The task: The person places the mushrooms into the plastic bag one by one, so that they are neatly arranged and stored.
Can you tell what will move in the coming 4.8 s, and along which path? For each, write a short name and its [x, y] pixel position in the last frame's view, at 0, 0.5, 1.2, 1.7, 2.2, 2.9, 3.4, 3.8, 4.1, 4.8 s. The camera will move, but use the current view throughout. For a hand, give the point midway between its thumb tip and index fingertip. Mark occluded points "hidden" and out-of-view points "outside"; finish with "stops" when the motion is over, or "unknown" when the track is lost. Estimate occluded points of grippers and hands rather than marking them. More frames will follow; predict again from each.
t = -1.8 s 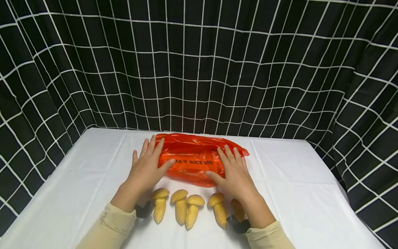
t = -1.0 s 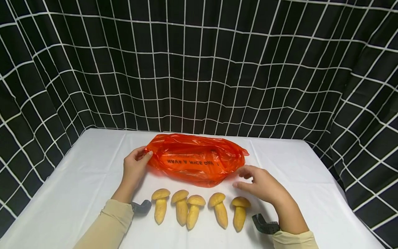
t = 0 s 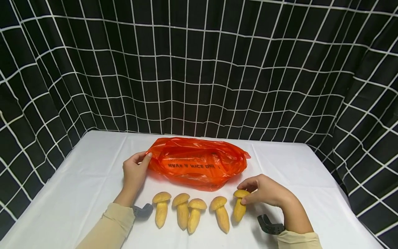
yellow mushroom: [240, 205] [216, 160] [217, 168] [220, 169] stops
yellow mushroom: [221, 214] [221, 214] [221, 214] [221, 214] [221, 214] [220, 214] [220, 214] [219, 210] [214, 174] [205, 167]
right hand: [242, 189] [222, 149] [222, 161] [222, 156] [224, 191] [222, 200] [221, 199] [219, 193] [218, 160] [212, 158]

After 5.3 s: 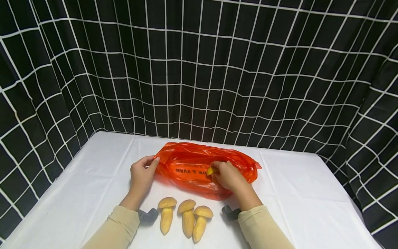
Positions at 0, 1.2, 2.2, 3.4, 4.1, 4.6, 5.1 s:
yellow mushroom: [201, 223] [201, 223] [200, 225] [209, 173] [200, 173] stops
right hand: [219, 166] [213, 192] [210, 208] [218, 160] [207, 167] stops

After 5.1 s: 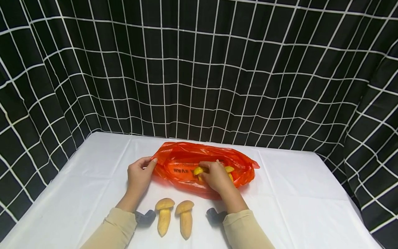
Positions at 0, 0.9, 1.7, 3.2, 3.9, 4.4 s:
yellow mushroom: [185, 219] [185, 219] [185, 219] [184, 219] [189, 194] [189, 166]
right hand: [208, 165] [209, 163] [198, 187] [193, 202] [196, 177] [200, 154]

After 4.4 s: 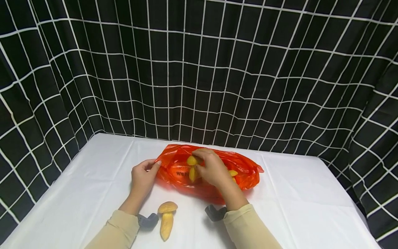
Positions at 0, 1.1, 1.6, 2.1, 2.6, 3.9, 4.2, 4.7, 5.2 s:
yellow mushroom: [167, 220] [167, 220] [167, 220] [167, 220] [167, 221] [168, 211] [187, 167] [179, 174] [179, 175]
right hand: [203, 156] [201, 165] [195, 164] [182, 188] [179, 202] [177, 192] [196, 156] [188, 163] [188, 165]

